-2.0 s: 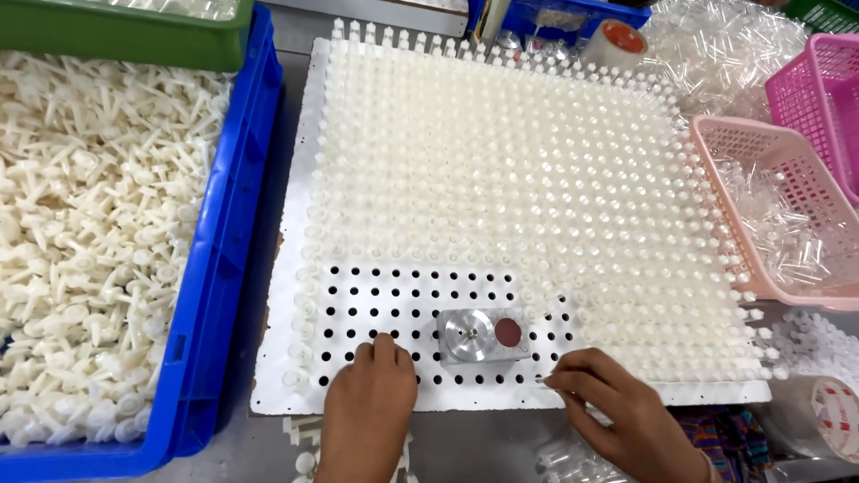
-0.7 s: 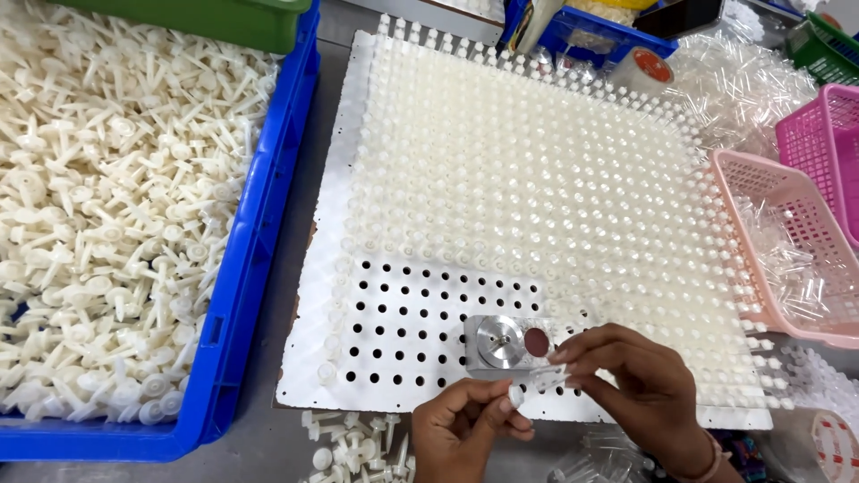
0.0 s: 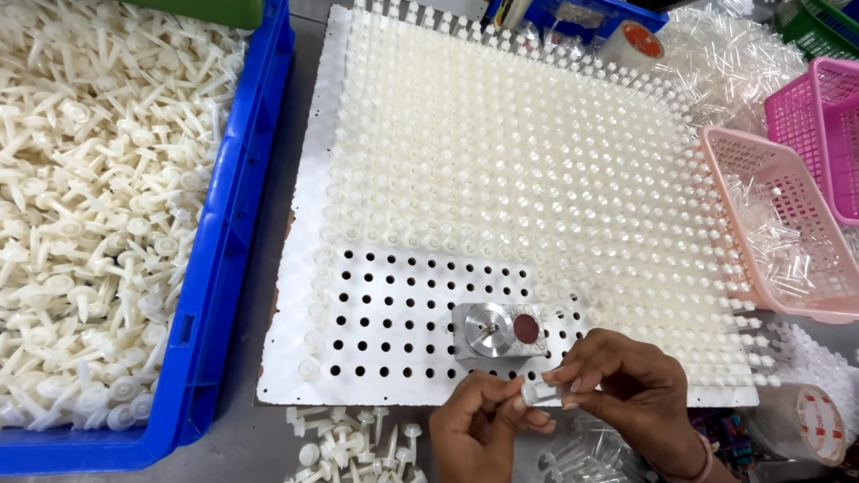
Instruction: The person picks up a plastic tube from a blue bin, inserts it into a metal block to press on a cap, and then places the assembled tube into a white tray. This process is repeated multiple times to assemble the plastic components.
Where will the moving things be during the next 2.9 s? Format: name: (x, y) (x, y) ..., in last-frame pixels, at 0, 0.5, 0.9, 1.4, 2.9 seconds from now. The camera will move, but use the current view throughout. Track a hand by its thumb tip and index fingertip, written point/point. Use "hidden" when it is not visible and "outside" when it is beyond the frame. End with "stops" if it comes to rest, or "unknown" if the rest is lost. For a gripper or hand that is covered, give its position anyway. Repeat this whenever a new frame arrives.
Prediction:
clear plastic tube: (552, 390) (622, 322) hidden hidden hidden
white plastic cap with stem: (529, 393) (605, 323) hidden hidden hidden
left hand: (521, 395)/(525, 391) (443, 437)/(443, 427) (393, 426)/(397, 428) (401, 431)/(407, 418) (496, 392)/(504, 384)
right hand: (568, 400)/(578, 389) (630, 335)/(642, 319) (594, 312)/(603, 289) (579, 447)/(567, 420) (552, 385)/(550, 362)

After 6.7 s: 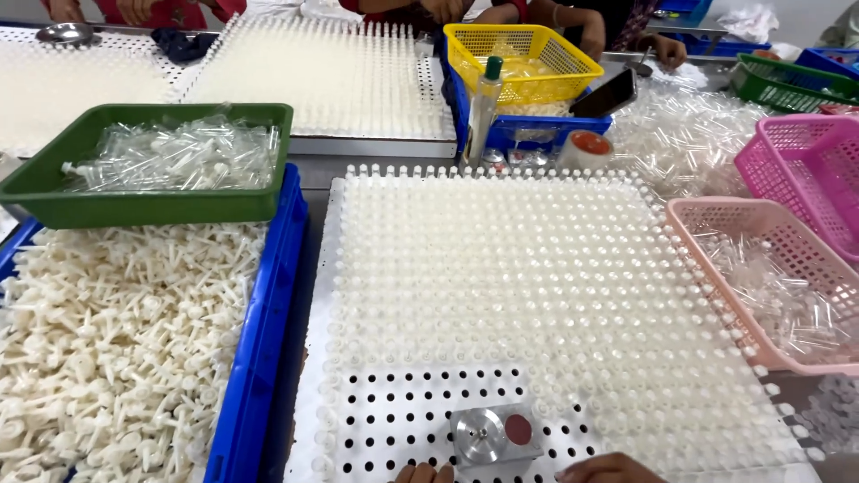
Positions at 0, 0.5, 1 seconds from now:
clear plastic tube: hidden (547, 468) (549, 442)

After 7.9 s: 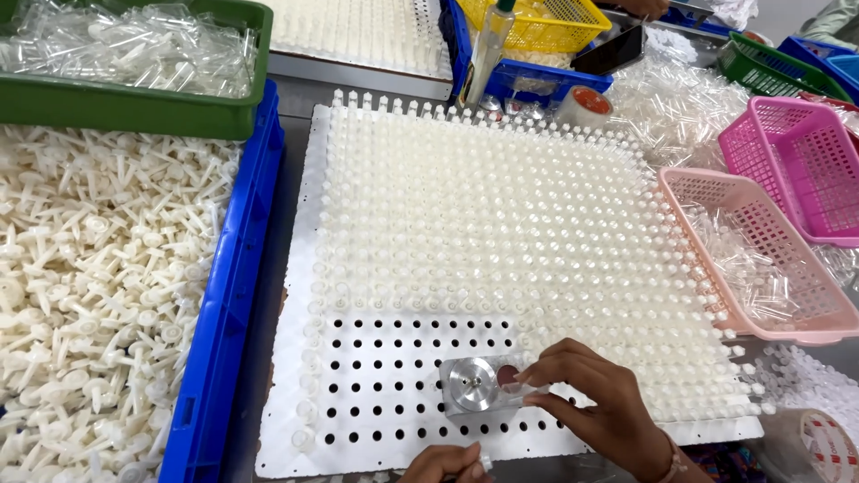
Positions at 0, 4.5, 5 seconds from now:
left hand: (474, 461)/(472, 469) (416, 414)/(413, 422) (425, 449)/(423, 436)

